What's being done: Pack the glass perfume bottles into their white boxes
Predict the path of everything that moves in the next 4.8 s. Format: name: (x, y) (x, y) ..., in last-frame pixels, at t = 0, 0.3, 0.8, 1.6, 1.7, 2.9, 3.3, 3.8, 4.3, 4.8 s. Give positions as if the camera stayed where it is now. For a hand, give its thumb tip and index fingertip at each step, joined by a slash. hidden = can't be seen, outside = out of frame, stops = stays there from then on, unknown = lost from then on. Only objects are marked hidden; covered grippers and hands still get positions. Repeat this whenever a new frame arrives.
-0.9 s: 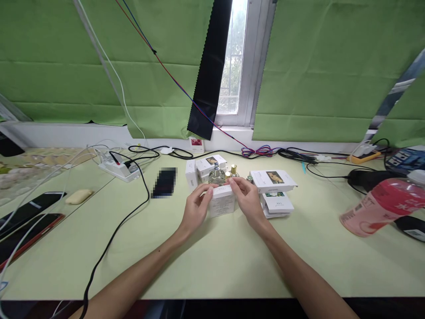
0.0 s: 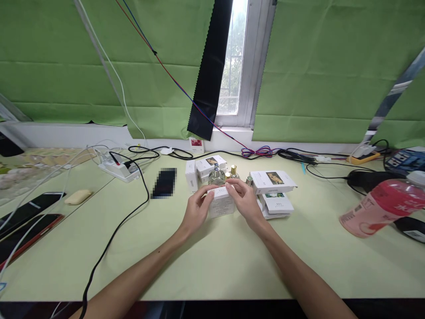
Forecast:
left hand: (216, 190)/(221, 190) (218, 191)/(220, 190) (218, 192)/(219, 190) (216, 191)/(220, 193) (216, 192)/(220, 193) (215, 191)/(220, 195) (214, 192)/(220, 193) (211, 191)/(218, 195) (212, 192)/(218, 190) (223, 209)/(228, 191)
right hand: (226, 184)/(224, 183) (224, 185)/(223, 184) (223, 186)/(222, 186) (229, 184)/(223, 191) (232, 185)/(222, 190) (231, 187)/(224, 194) (231, 186)/(223, 192) (231, 187)/(221, 190) (231, 188)/(223, 185) (232, 186)/(228, 186)

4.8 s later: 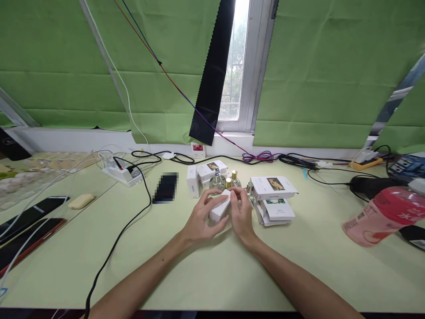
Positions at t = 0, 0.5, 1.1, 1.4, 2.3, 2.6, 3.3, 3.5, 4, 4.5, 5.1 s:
white perfume box: (220, 207) (219, 207) (210, 200) (207, 196) (202, 192) (202, 191) stops
left hand: (225, 215)/(229, 197) (222, 213)/(229, 200) (213, 202)/(216, 191) (210, 198)/(212, 188) (207, 193)/(207, 182) (210, 193)/(207, 181) stops
right hand: (233, 192)/(229, 191) (233, 192)/(225, 197) (220, 199)/(217, 186) (213, 209)/(211, 191) (207, 223)/(202, 198) (207, 224)/(201, 201) (207, 224)/(204, 198) (207, 224)/(203, 199) (210, 222)/(199, 208) (212, 218)/(205, 217) (211, 218)/(205, 221)

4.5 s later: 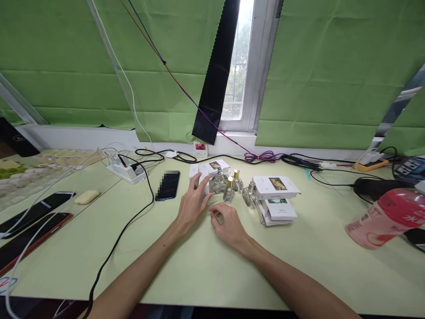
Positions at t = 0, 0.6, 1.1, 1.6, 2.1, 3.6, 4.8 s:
left hand: (211, 191)/(210, 176) (211, 191)/(210, 176) (212, 190)/(210, 175) (209, 190)/(211, 182) (220, 204)/(224, 201) (225, 210)/(232, 202) (226, 214)/(236, 209)
right hand: (214, 216)/(207, 215) (213, 216)/(207, 218) (213, 217)/(207, 219) (215, 214)/(209, 216) (234, 193)/(232, 186) (232, 197)/(233, 175) (233, 196)/(228, 181)

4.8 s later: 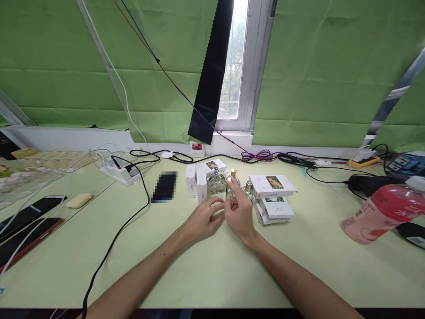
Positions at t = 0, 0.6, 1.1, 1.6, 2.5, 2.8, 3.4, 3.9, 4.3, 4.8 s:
white box with yellow flower picture: (272, 185) (272, 185) (272, 185) (274, 185) (279, 185) (283, 182) (269, 188) (236, 200) (235, 203) (220, 210)
left hand: (224, 214)/(234, 209) (221, 210)/(224, 207) (224, 212)/(226, 213) (224, 212)/(226, 215) (225, 213)/(226, 217) (225, 213)/(226, 217) (222, 208)/(226, 209) (209, 193)/(212, 194) (213, 200)/(217, 200) (217, 209)/(215, 185)
right hand: (230, 196)/(224, 181) (240, 191)/(233, 180) (299, 172)/(297, 169) unknown

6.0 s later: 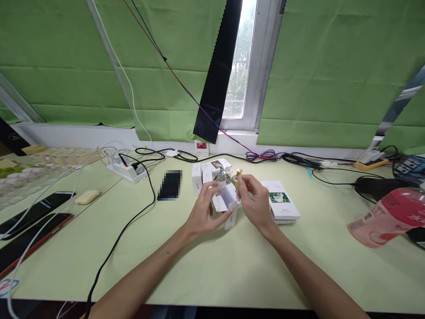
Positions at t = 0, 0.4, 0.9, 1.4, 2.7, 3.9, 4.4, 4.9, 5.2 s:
glass perfume bottle with gold cap: (235, 183) (235, 183) (235, 183) (235, 183) (241, 191) (240, 195) stops
left hand: (230, 211)/(223, 193) (230, 211)/(225, 196) (231, 213)/(224, 196) (228, 208)/(220, 193) (228, 206)/(221, 184) stops
right hand: (239, 179)/(235, 184) (236, 182)/(233, 188) (243, 183)/(239, 184) (242, 188)/(240, 175) (239, 199)/(240, 177) (241, 194)/(237, 183) (234, 198)/(234, 193) (233, 202)/(233, 190) (235, 203)/(233, 188)

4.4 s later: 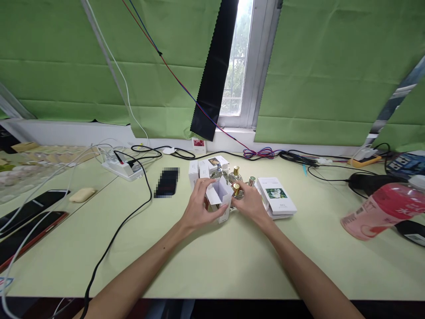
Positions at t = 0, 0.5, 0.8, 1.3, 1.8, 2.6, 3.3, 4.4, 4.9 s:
right hand: (231, 195)/(231, 190) (229, 199)/(229, 187) (231, 200)/(229, 185) (234, 201)/(231, 179) stops

